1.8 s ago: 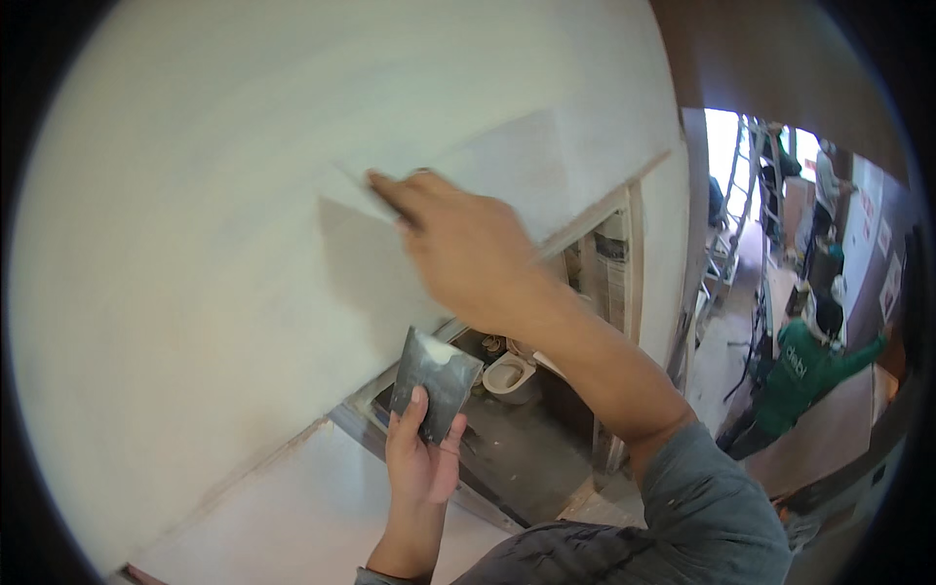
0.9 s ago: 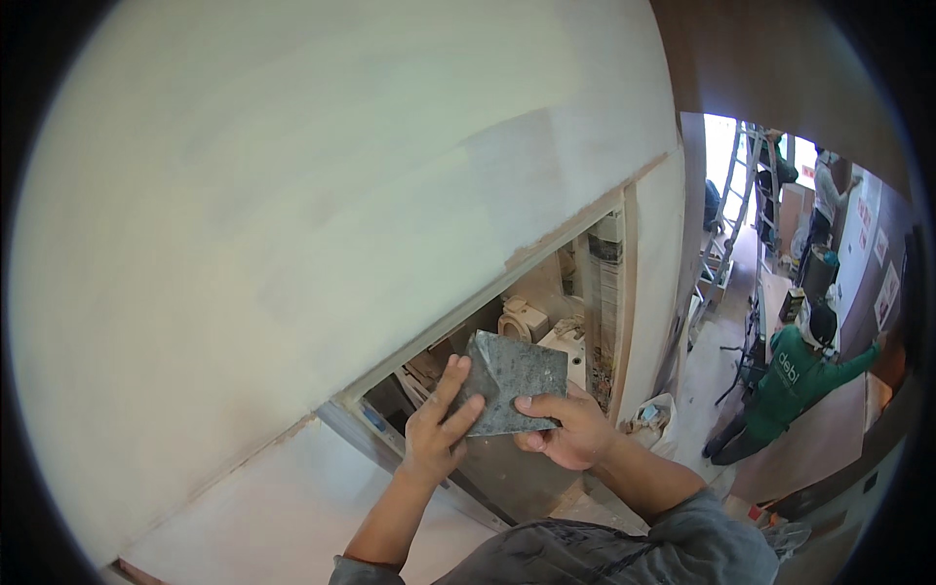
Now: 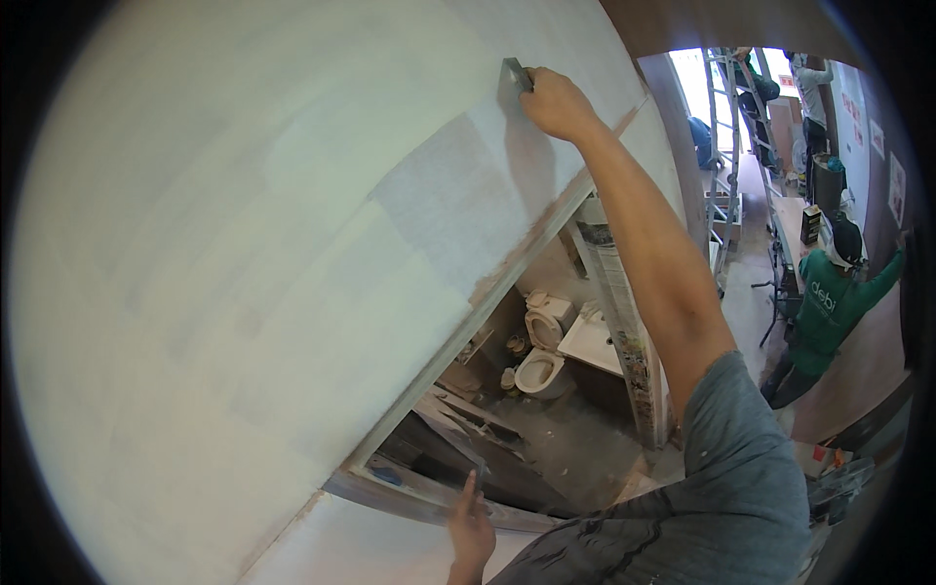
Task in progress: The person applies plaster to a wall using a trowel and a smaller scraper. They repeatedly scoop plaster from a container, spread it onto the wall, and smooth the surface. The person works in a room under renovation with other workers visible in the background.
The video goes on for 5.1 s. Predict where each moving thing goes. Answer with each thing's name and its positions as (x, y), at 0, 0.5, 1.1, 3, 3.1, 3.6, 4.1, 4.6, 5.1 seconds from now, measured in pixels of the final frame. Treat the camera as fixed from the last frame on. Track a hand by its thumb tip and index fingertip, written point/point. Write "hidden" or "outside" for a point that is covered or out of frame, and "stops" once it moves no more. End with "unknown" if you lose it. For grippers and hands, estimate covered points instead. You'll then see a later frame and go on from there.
dark metal scraper blade: (477, 486) (473, 482) (461, 497) (455, 433) (458, 432) (466, 450) (462, 488) (455, 483) (457, 492)
gray metal scraper blade: (518, 76) (421, 138) (445, 131) (503, 426) (505, 427) (559, 114) (517, 102) (386, 210) (541, 84)
left hand: (479, 498)/(473, 472) (473, 498)/(468, 473) (471, 508)/(460, 484) (461, 455)/(456, 427) (461, 455)/(462, 423) (468, 469)/(459, 433) (467, 501)/(452, 472) (459, 497)/(445, 468) (462, 504)/(457, 486)
right hand: (531, 95)/(521, 79) (441, 174)/(441, 122) (463, 162)/(462, 131) (516, 432)/(504, 408) (517, 432)/(504, 411) (560, 137)/(565, 119) (529, 121)/(520, 93) (415, 250)/(410, 182) (533, 109)/(539, 85)

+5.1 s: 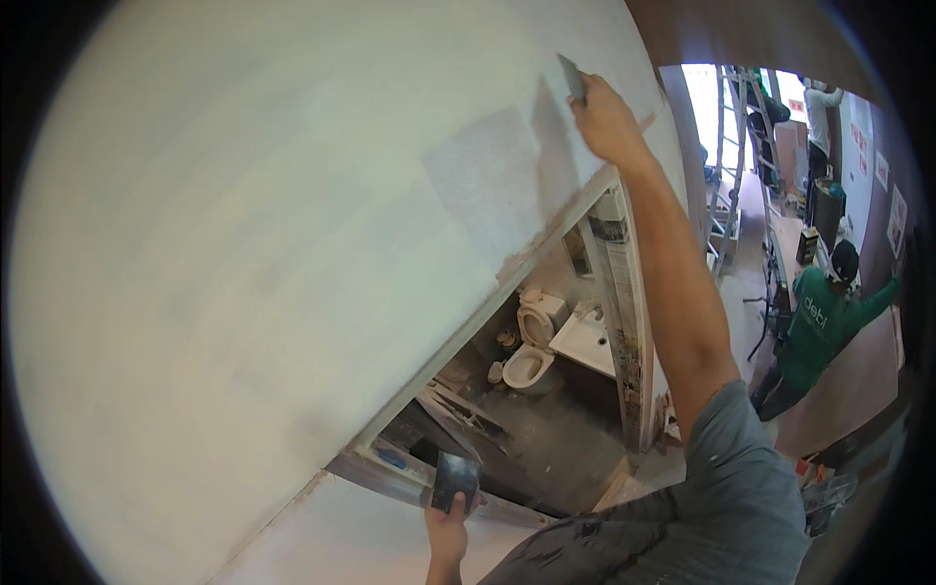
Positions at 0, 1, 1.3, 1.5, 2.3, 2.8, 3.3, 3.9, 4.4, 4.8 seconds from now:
dark metal scraper blade: (455, 483) (440, 492) (448, 486) (430, 503) (471, 502) (479, 498) (476, 495) (499, 512) (518, 504) (523, 496)
gray metal scraper blade: (572, 79) (401, 327) (508, 483) (491, 473) (527, 471) (555, 489) (552, 461) (569, 471) (577, 464) (581, 455)
left hand: (459, 495)/(454, 477) (423, 493)/(434, 477) (422, 495)/(432, 470) (406, 509)/(414, 473) (456, 506)/(465, 484) (460, 499)/(463, 477) (472, 503)/(449, 476) (510, 514)/(483, 492) (528, 506)/(508, 483) (535, 496)/(513, 474)
right hand: (563, 101)/(569, 80) (431, 363)/(396, 299) (495, 485)/(470, 458) (498, 485)/(459, 460) (523, 480)/(525, 459) (550, 490)/(533, 472) (555, 470)/(550, 439) (561, 477)/(558, 439) (569, 470)/(565, 435) (572, 460)/(566, 427)

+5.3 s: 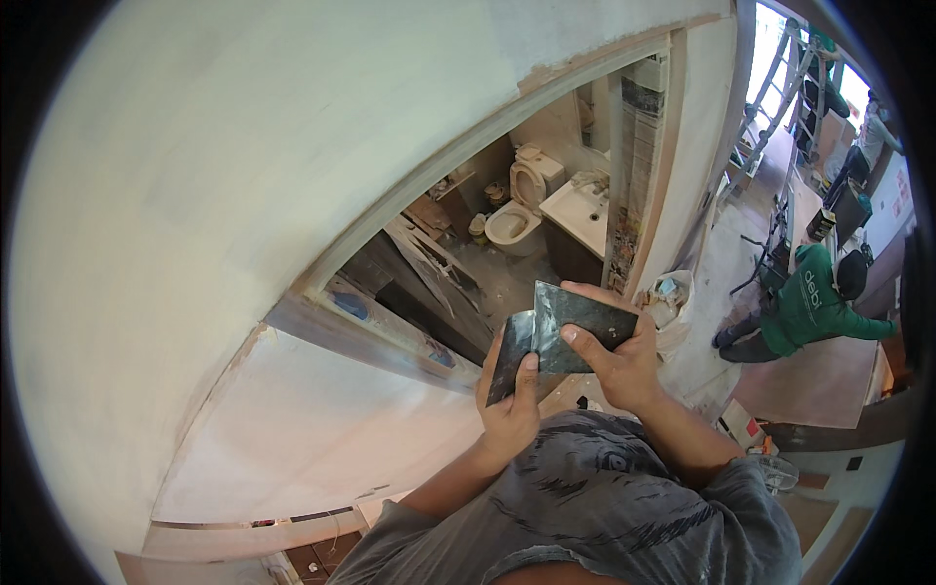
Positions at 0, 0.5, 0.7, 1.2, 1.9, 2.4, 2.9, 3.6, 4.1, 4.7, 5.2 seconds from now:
dark metal scraper blade: (512, 355) (510, 346) (496, 345) (512, 341) (508, 329) (512, 315) (511, 325) (527, 326) (525, 319) (517, 318) (503, 347)
gray metal scraper blade: (582, 328) (568, 325) (574, 303) (577, 310) (570, 319) (579, 306) (572, 309) (587, 289) (586, 314) (557, 327) (520, 365)
left hand: (532, 358)/(511, 324) (535, 349)/(522, 317) (516, 346)/(494, 317) (535, 344)/(523, 311) (519, 339)/(504, 302) (508, 332)/(516, 301) (505, 336)/(510, 306) (519, 324)/(523, 308) (523, 316)/(535, 303) (511, 317)/(519, 314) (490, 345)/(512, 357)
right hand: (569, 332)/(567, 293) (561, 327)/(552, 290) (565, 306)/(565, 270) (563, 315)/(560, 278) (560, 320)/(555, 287) (568, 313)/(561, 280) (569, 307)/(560, 272) (586, 301)/(593, 265) (574, 317)/(567, 292) (573, 338)/(549, 308) (542, 374)/(521, 357)

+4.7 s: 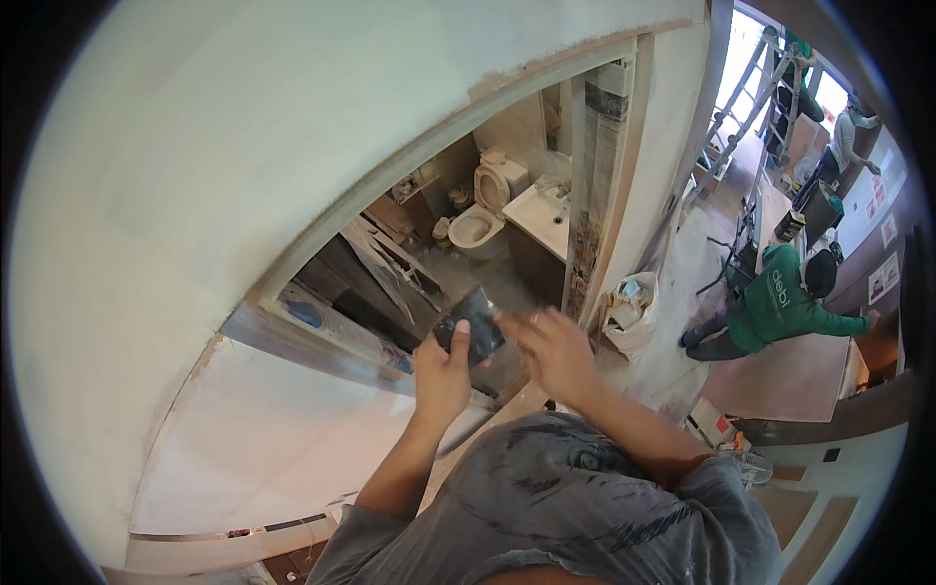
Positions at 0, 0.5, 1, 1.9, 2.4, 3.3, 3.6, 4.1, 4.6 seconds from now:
dark metal scraper blade: (471, 325) (460, 353) (495, 377) (492, 328) (499, 316) (504, 317) (506, 327) (490, 333) (494, 325)
gray metal scraper blade: (512, 333) (475, 373) (526, 308) (549, 301) (547, 296) (548, 294) (547, 311) (542, 312) (546, 288)
left hand: (464, 324)/(474, 321) (447, 351)/(469, 363) (478, 357)/(493, 378) (484, 322)/(474, 322) (485, 303)/(496, 301) (492, 303)/(496, 295) (496, 317)/(500, 314) (480, 319)/(483, 315) (494, 322)/(485, 303)
right hand: (528, 344)/(503, 315) (497, 380)/(475, 364) (535, 289)/(521, 299) (546, 312)/(547, 287) (537, 303)/(526, 284) (540, 303)/(528, 281) (542, 320)/(539, 313) (546, 324)/(536, 298) (549, 308)/(550, 300)

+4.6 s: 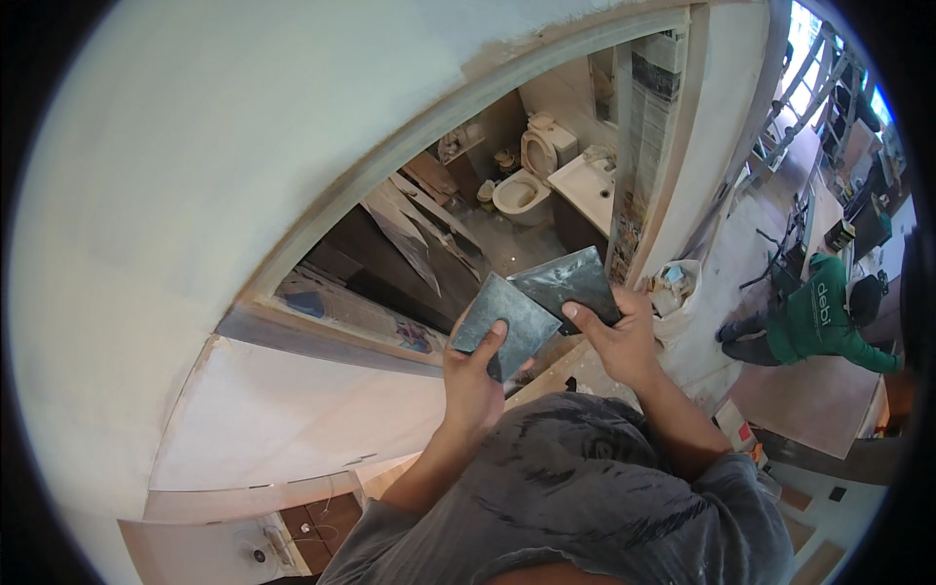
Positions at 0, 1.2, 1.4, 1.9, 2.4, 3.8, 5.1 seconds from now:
dark metal scraper blade: (505, 326) (525, 335) (513, 331) (518, 334) (499, 298) (527, 329) (549, 477)
gray metal scraper blade: (567, 290) (566, 313) (569, 291) (565, 307) (580, 331) (603, 378) (625, 558)
left hand: (503, 324)/(499, 299) (521, 325)/(533, 319) (512, 320)/(524, 312) (518, 324)/(527, 313) (503, 293)/(505, 286) (526, 303)/(539, 331) (558, 477)/(556, 484)
right hand: (568, 314)/(571, 303) (561, 327)/(571, 320) (557, 323)/(566, 300) (558, 331)/(566, 294) (584, 346)/(579, 321) (614, 372)/(603, 353) (646, 547)/(638, 548)

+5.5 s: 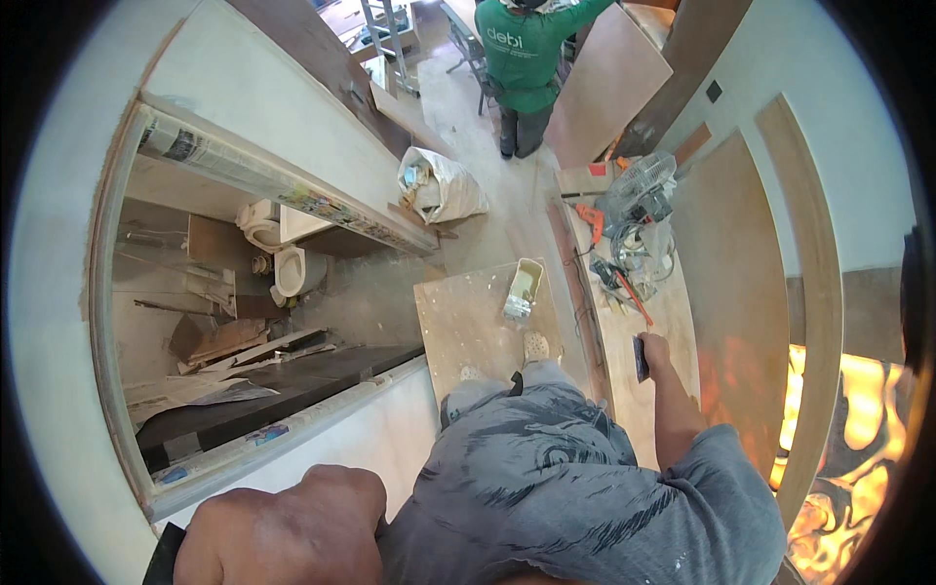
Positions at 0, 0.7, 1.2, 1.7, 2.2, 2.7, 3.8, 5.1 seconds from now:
dark metal scraper blade: (165, 556) (316, 255) (471, 330) (477, 307) (489, 297) (509, 294) (505, 303) (380, 290)
gray metal scraper blade: (641, 358) (576, 370) (519, 331) (525, 315) (529, 319) (540, 340) (541, 335) (442, 299)
left hand: outside (341, 261)/(344, 271) (462, 322)/(469, 327) (473, 298)/(477, 302) (489, 292)/(490, 287) (507, 286)/(509, 285) (499, 292)/(503, 297) (390, 309)/(373, 300)
right hand: (640, 337)/(637, 344) (565, 348)/(567, 345) (525, 305)/(536, 300) (533, 287)/(536, 288) (532, 290)/(534, 291) (546, 313)/(547, 310) (545, 304)/(547, 301) (455, 280)/(433, 283)

